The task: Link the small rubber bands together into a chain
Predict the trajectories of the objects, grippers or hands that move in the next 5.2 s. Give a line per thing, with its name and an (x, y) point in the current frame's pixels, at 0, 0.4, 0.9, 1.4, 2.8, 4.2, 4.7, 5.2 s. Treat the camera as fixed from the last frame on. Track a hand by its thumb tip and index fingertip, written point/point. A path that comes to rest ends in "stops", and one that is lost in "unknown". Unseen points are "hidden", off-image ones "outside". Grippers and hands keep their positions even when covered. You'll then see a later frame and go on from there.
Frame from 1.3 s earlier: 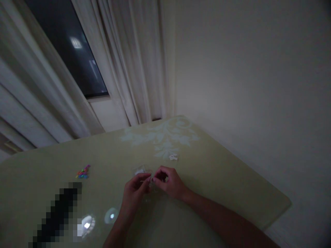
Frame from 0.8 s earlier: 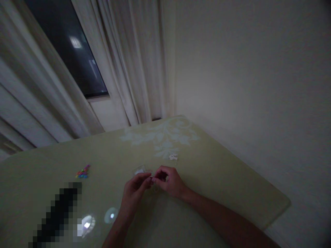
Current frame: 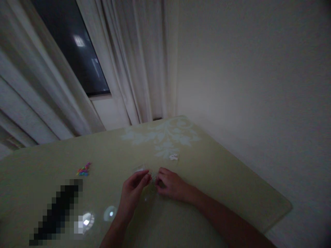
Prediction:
bunch of pale pink rubber bands: (150, 176) (153, 177) (148, 176) (151, 175) (142, 170) (151, 175) stops
left hand: (150, 176)/(148, 173) (154, 178)/(152, 174) (150, 176)/(149, 171) (153, 177)/(151, 173) (140, 171)/(138, 167) (153, 178)/(152, 171) (152, 178)/(154, 177) (153, 178)/(154, 174)
right hand: (157, 188)/(157, 186) (155, 181)/(154, 179) (161, 184)/(161, 183) (160, 182)/(161, 180) (153, 180)/(152, 179) (154, 177)/(155, 177) (155, 181)/(154, 179) (154, 179)/(152, 173)

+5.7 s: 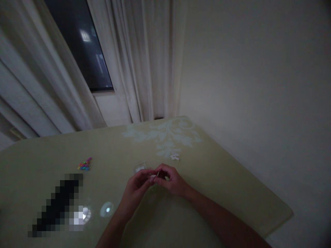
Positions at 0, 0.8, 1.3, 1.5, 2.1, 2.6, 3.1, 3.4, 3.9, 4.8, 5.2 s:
bunch of pale pink rubber bands: (154, 176) (154, 178) (154, 176) (152, 174) (137, 171) (142, 170) hidden hidden hidden hidden hidden
left hand: (154, 178)/(155, 172) (155, 180)/(154, 176) (155, 178)/(154, 175) (151, 175)/(150, 173) (138, 171)/(140, 170) (140, 172)/(144, 171) (150, 184)/(155, 184) (149, 184)/(154, 184) (146, 174)/(150, 172) (149, 175)/(149, 176) (152, 177)/(152, 175)
right hand: (153, 180)/(154, 175) (154, 181)/(155, 178) (154, 177)/(154, 175) (155, 177)/(152, 174) (157, 174)/(154, 173) (160, 175)/(158, 174) (157, 185)/(155, 184) (158, 181)/(157, 180) (163, 174)/(163, 171) (156, 173)/(156, 175) (153, 175)/(154, 177)

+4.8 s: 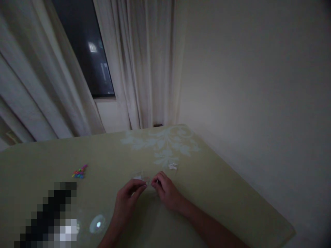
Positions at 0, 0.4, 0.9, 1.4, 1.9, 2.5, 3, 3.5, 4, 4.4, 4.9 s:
left hand: (146, 185)/(145, 186) (148, 187)/(149, 185) (145, 184)/(144, 183) (143, 183)/(144, 179) (144, 183)/(142, 184) (145, 184)/(144, 184) (146, 185)/(146, 185) (149, 186)/(149, 186) (141, 181)/(142, 181) stops
right hand: (153, 183)/(153, 185) (150, 185)/(151, 187) (157, 180)/(156, 180) (155, 185)/(155, 184) (156, 186)/(156, 186) (157, 187)/(157, 186) (158, 185)/(156, 187) (153, 182)/(153, 187) (148, 177)/(149, 177) (146, 173)/(147, 173) (149, 182)/(147, 181)

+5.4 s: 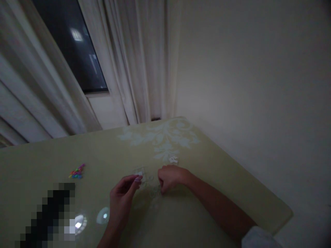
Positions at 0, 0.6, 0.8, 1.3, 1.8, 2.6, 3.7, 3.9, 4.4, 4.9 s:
bunch of purple rubber bands: (139, 180) (146, 184) (145, 183) (144, 182) (142, 180) (139, 174) (135, 173) stops
left hand: (140, 179)/(139, 177) (146, 185)/(148, 182) (146, 183)/(147, 180) (146, 181)/(147, 175) (143, 179)/(143, 174) (136, 175)/(137, 168) (139, 178)/(136, 167) (150, 187)/(154, 186) (141, 193)/(149, 189) (148, 185)/(149, 183)
right hand: (163, 193)/(164, 188) (153, 188)/(150, 186) (149, 186)/(148, 184) (145, 185)/(147, 182) (143, 181)/(143, 180) (144, 174)/(145, 173) (155, 172)/(155, 172) (162, 179)/(163, 178) (160, 188)/(159, 187) (158, 180)/(159, 179)

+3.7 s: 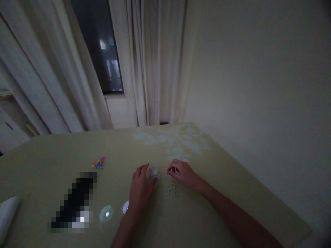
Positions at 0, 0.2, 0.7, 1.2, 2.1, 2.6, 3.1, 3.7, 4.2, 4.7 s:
bunch of yellow rubber bands: hidden hidden hidden (163, 181) (166, 183) stops
left hand: (153, 177)/(150, 166) (162, 186)/(166, 186) (153, 191)/(160, 188) (162, 183)/(162, 182) (166, 184)/(164, 184) (166, 185)/(166, 186) (166, 187)/(165, 186) (168, 186)/(169, 186) (167, 185)/(166, 184) (166, 185)/(167, 183)
right hand: (168, 172)/(168, 173) (174, 180)/(174, 180) (171, 189)/(170, 188) (171, 180)/(171, 179) (173, 179)/(172, 176) (172, 179)/(172, 178) (172, 182)/(173, 182) (168, 188)/(169, 186) (177, 177)/(177, 176) (176, 175)/(177, 174)

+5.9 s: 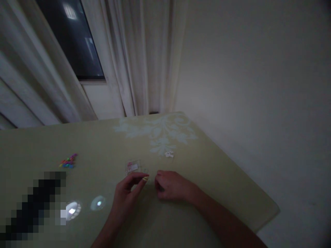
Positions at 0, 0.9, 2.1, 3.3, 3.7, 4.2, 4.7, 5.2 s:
bunch of yellow rubber bands: (146, 178) (146, 178) (148, 180) (147, 178) (149, 178) (149, 174) (137, 167) (140, 166)
left hand: (145, 179)/(146, 176) (146, 178)/(146, 178) (147, 181)/(149, 179) (147, 179)/(149, 174) (148, 178)/(153, 172) (147, 174)/(154, 169) (137, 167)/(143, 161) (139, 170)/(142, 158)
right hand: (158, 194)/(159, 191) (157, 195)/(159, 190) (151, 182)/(152, 181) (148, 181)/(148, 180) (150, 181)/(149, 180) (150, 176)/(149, 176) (135, 172)/(136, 170) (141, 167)/(141, 167)

